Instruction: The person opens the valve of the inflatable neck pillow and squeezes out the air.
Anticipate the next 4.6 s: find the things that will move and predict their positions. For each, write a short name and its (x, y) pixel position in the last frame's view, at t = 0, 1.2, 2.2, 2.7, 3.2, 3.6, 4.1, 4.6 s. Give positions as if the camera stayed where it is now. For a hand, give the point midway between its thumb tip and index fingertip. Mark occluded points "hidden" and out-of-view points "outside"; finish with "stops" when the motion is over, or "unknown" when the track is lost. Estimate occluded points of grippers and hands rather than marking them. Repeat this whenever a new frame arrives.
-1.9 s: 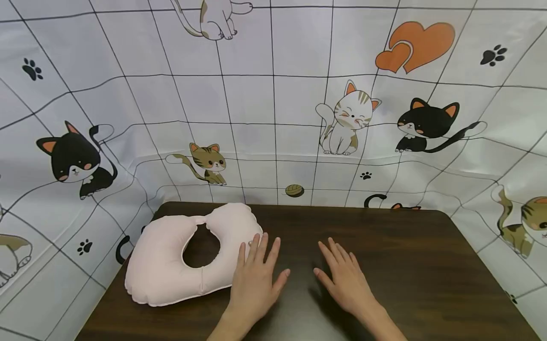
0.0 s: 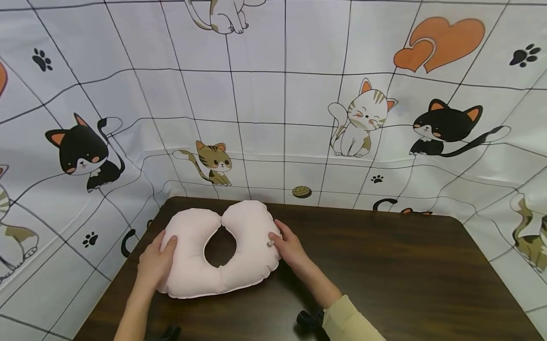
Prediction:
pink inflatable neck pillow: (220, 274) (283, 278) (309, 285) stops
left hand: (166, 233) (229, 234) (254, 238) (250, 241) (269, 250) (285, 255) stops
right hand: (269, 227) (337, 242) (368, 255) (380, 251) (367, 260) (359, 271) (365, 272) (368, 270)

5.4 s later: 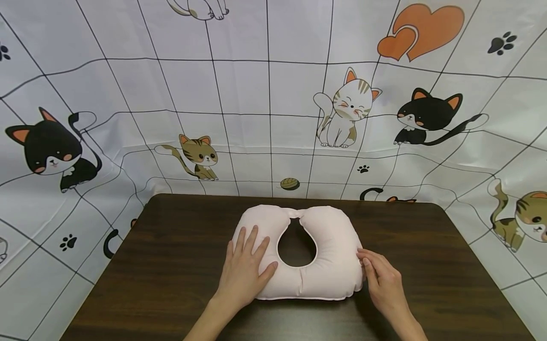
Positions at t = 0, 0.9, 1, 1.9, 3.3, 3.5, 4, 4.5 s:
left hand: (270, 250) (270, 250) (270, 250) (268, 250) (262, 202) (265, 199) (278, 208) (278, 216)
right hand: (357, 257) (360, 257) (360, 257) (362, 255) (333, 201) (320, 206) (306, 214) (306, 217)

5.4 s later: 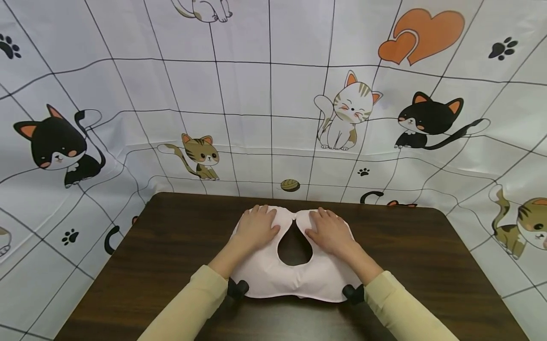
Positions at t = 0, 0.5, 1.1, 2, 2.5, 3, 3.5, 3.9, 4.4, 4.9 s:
left hand: (274, 218) (271, 214) (268, 218) (269, 229) (266, 229) (261, 228) (261, 233) (263, 238) stops
right hand: (306, 221) (314, 214) (317, 223) (314, 231) (316, 231) (326, 225) (330, 236) (326, 241) (324, 243) (323, 244)

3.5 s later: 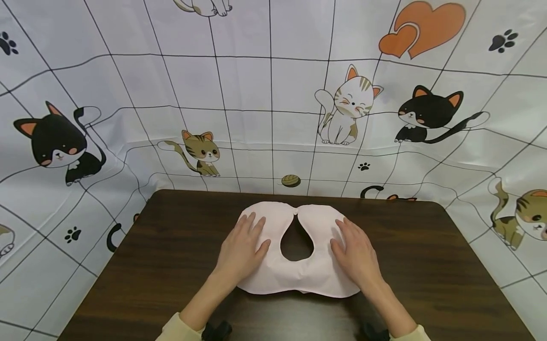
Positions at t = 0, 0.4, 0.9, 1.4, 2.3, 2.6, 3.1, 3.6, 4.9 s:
left hand: (263, 229) (265, 234) (265, 237) (265, 238) (262, 240) (262, 244) (260, 250) (260, 253) (260, 258)
right hand: (331, 230) (328, 236) (325, 238) (325, 239) (329, 240) (331, 243) (331, 250) (330, 252) (333, 256)

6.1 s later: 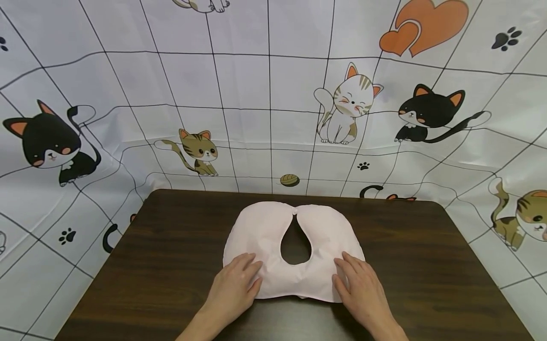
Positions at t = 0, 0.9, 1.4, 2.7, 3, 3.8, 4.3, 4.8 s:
left hand: (257, 271) (269, 272) (284, 282) (280, 251) (279, 224) (275, 214) stops
right hand: (331, 268) (323, 267) (306, 283) (319, 246) (317, 225) (306, 217) stops

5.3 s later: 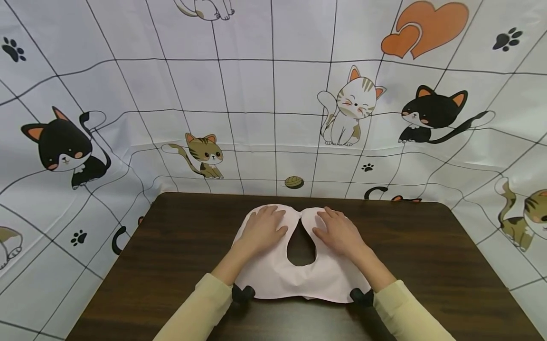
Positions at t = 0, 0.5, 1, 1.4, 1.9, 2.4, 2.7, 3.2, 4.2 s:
left hand: (282, 219) (281, 223) (282, 227) (281, 228) (275, 226) (272, 234) (274, 236) (274, 239) (273, 241)
right hand: (313, 221) (315, 229) (316, 231) (315, 232) (324, 227) (324, 234) (323, 237) stops

